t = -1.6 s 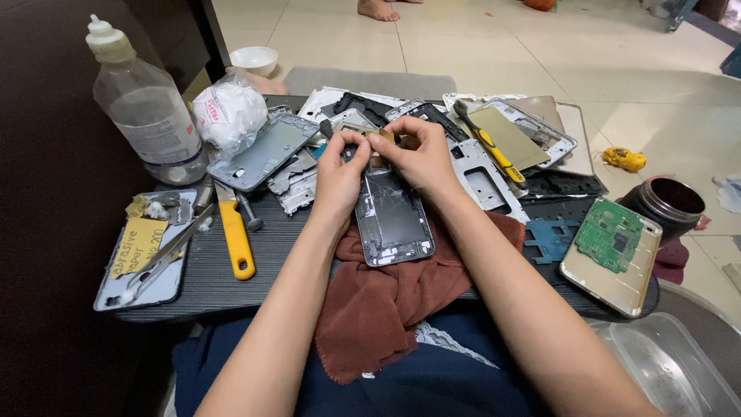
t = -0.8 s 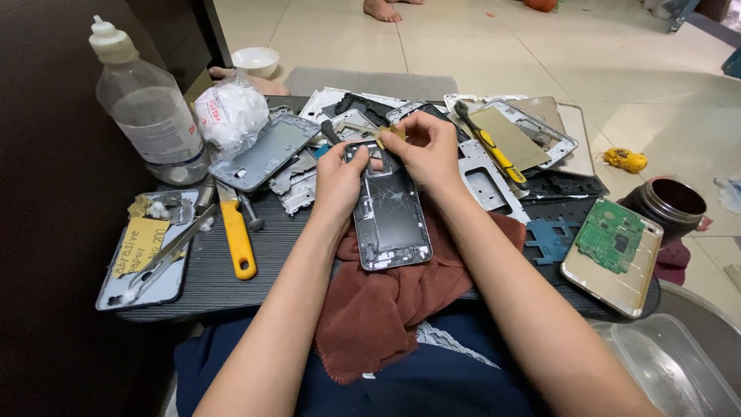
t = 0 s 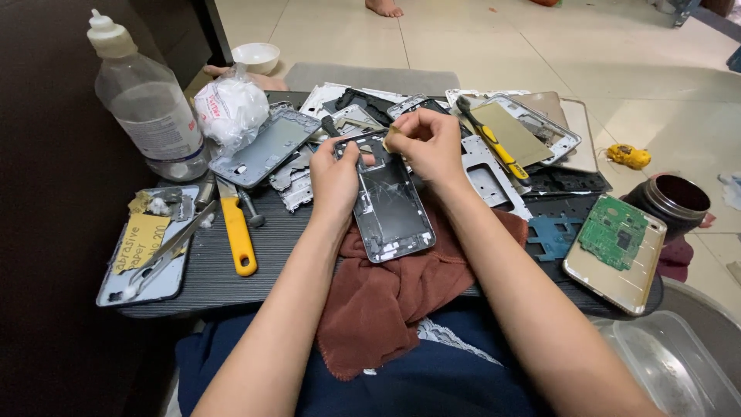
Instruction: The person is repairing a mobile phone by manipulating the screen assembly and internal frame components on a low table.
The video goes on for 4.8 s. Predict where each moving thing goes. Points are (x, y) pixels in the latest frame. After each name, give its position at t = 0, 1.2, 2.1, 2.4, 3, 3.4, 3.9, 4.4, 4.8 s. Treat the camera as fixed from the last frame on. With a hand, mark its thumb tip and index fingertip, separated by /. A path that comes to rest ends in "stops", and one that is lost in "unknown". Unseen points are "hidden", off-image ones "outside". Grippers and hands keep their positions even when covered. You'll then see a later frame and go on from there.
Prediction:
small folded piece of yellow sandpaper: (390, 138) (385, 146) (378, 152) (376, 154) (376, 147) (382, 143) (382, 146) stops
right hand: (387, 140)/(397, 139) (379, 145)/(393, 144) (372, 164)/(384, 151) (368, 163)/(380, 150) (370, 156)/(379, 147) (374, 156)/(383, 149) (383, 155)/(388, 148) stops

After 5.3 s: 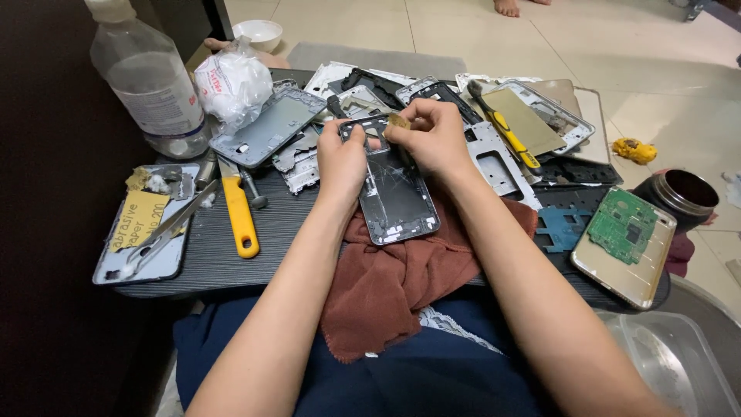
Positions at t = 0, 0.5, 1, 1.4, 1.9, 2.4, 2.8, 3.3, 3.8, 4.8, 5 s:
small folded piece of yellow sandpaper: (397, 122) (398, 127) (402, 122) (395, 116) (392, 113) (401, 112) (387, 119) (371, 130) (378, 131) (374, 132) (368, 135)
left hand: (352, 127)/(353, 122) (354, 126)/(356, 121) (355, 127)/(356, 122) (365, 131)/(357, 124) (375, 138)/(363, 128) (377, 144)/(365, 122) (391, 158)/(381, 123) (403, 163)/(378, 128) stops
right hand: (387, 134)/(395, 130) (392, 139)/(397, 136) (394, 133)/(396, 133) (389, 130)/(397, 123) (395, 119)/(395, 109) (408, 120)/(404, 112) (394, 119)/(396, 115) (377, 131)/(379, 131) (381, 135)/(381, 142) (376, 134)/(382, 143) (372, 136)/(378, 144)

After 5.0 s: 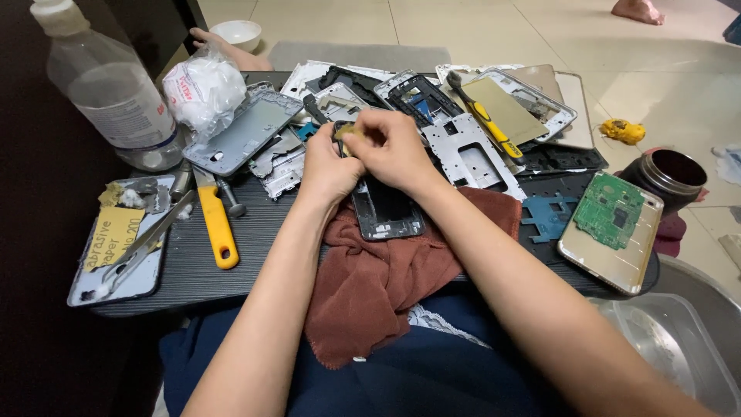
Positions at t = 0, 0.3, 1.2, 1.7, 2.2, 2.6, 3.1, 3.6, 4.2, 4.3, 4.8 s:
small folded piece of yellow sandpaper: (346, 133) (355, 130) (347, 135) (366, 115) (364, 113) (354, 115) (359, 129) (353, 135) (361, 129) (359, 130) (365, 124)
left hand: (381, 160)/(356, 127) (378, 155)/(355, 126) (377, 157)/(355, 125) (390, 163)/(358, 128) (360, 131)/(353, 113) (353, 126)/(360, 128) (363, 135)/(368, 140) (356, 151)/(338, 119) (356, 153)/(344, 120) stops
right hand: (350, 134)/(357, 142) (354, 133)/(360, 141) (354, 134)/(360, 142) (367, 115)/(373, 121) (363, 117)/(363, 116) (356, 121)/(359, 117) (362, 127)/(352, 116) (358, 127)/(351, 118) (357, 128)/(355, 115) (352, 135)/(351, 119) (362, 127)/(365, 116)

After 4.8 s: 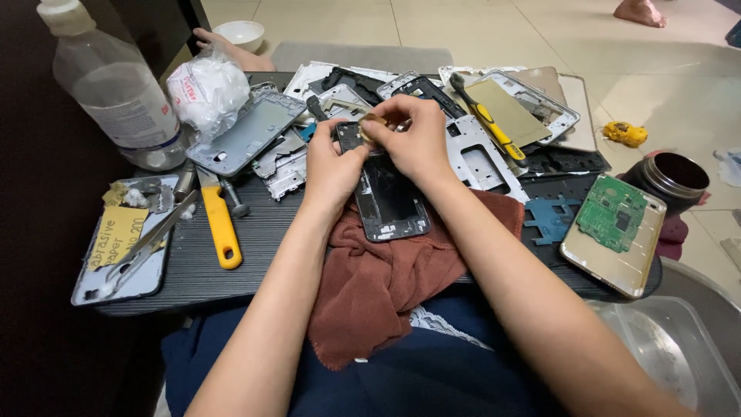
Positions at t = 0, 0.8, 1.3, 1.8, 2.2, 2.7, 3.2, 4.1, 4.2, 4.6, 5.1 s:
black phone frame: (383, 182) (384, 181) (385, 182) (385, 152) (384, 149) (359, 159) (364, 168) (366, 171) (369, 170) (361, 170) (347, 172)
small folded piece of yellow sandpaper: (369, 125) (372, 128) (375, 122) (386, 107) (399, 98) (374, 99) (355, 119) (383, 109) (383, 110) (389, 108) (345, 127)
left hand: (363, 151)/(349, 123) (362, 150)/(349, 122) (360, 148)/(347, 117) (350, 111)/(350, 113) (346, 97)/(387, 108) (328, 98)/(377, 105) (330, 118)/(355, 116) (328, 114)/(368, 120) (332, 116)/(369, 122) (338, 117)/(369, 125) (316, 120)/(345, 119)
right hand: (366, 129)/(368, 118) (370, 134)/(369, 123) (369, 118)/(378, 109) (376, 101)/(387, 100) (391, 99)/(395, 95) (369, 98)/(376, 93) (348, 129)/(353, 116) (377, 99)/(383, 103) (379, 98)/(383, 103) (383, 94)/(387, 99) (331, 125)/(341, 126)

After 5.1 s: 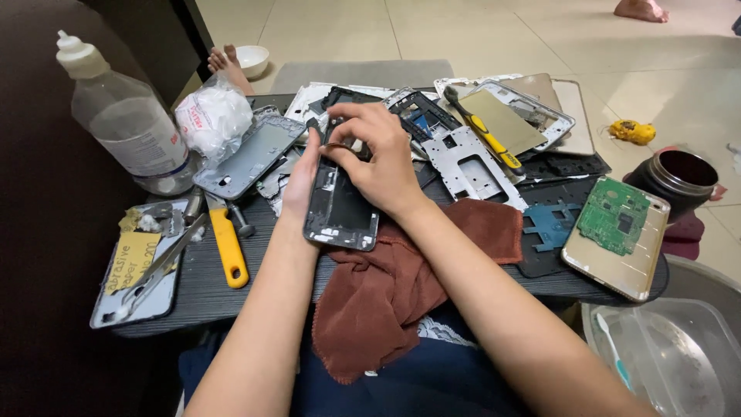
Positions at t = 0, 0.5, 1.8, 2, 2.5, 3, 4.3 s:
black phone frame: (346, 188) (359, 191) (364, 192) stops
small folded piece of yellow sandpaper: (337, 147) (340, 158) (353, 148) (351, 144) (348, 145) (348, 148) (354, 153)
left hand: (313, 139)/(341, 136) (323, 141)/(352, 134) (324, 140)/(348, 132) (324, 139)/(349, 131) (323, 140)/(348, 130) (323, 138)/(351, 128) (322, 136)/(357, 128)
right hand: (324, 146)/(333, 147) (331, 163)/(338, 158) (338, 148)/(347, 146) (342, 145)/(349, 143) (341, 142)/(348, 142) (339, 145)/(347, 145) (342, 150)/(349, 149)

